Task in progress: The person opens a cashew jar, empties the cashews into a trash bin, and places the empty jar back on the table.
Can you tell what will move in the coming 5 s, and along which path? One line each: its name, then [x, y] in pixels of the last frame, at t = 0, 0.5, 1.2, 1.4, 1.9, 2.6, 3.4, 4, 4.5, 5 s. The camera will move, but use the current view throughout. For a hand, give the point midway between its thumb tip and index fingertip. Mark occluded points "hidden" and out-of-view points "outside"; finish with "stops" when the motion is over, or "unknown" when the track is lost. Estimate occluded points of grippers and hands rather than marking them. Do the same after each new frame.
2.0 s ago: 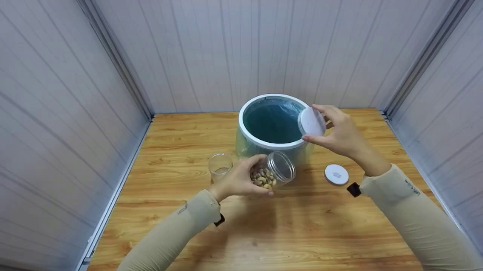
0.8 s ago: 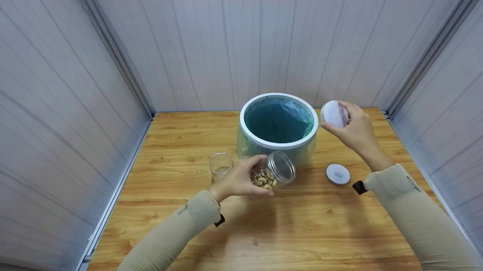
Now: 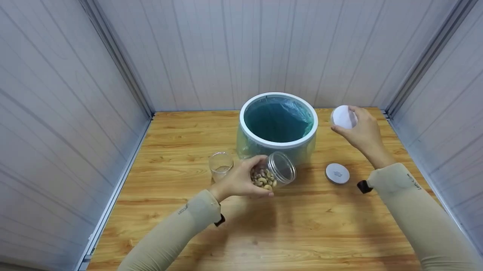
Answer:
round white jar lid with clear rim: [344, 118] [346, 121] [348, 126] [349, 128] [354, 135] [357, 144] [361, 157] [360, 162] stops
right hand: [338, 116] [340, 119] [342, 127] [344, 129] [348, 136] [353, 144] [360, 156] [359, 162] stops

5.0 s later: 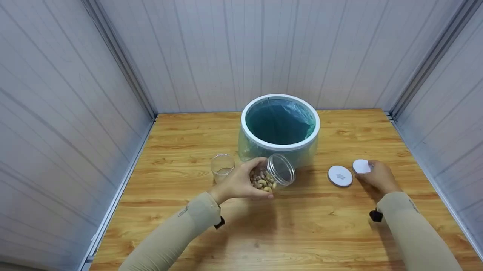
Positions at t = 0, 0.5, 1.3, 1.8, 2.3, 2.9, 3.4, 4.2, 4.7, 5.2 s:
right hand: [361, 167] [361, 167] [361, 166] [361, 163] [361, 159] [357, 153] [353, 147] [344, 138] [339, 134] [335, 131]

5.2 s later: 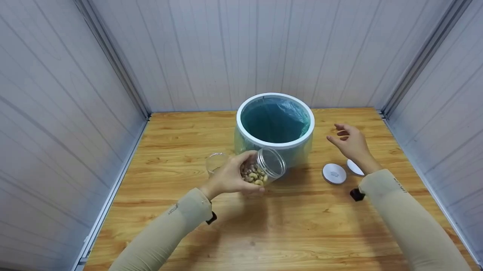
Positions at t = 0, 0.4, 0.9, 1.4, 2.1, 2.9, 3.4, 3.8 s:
right hand: [329, 129] [324, 125] [320, 119] [319, 115] [316, 112] [307, 109] [303, 108] [300, 108]

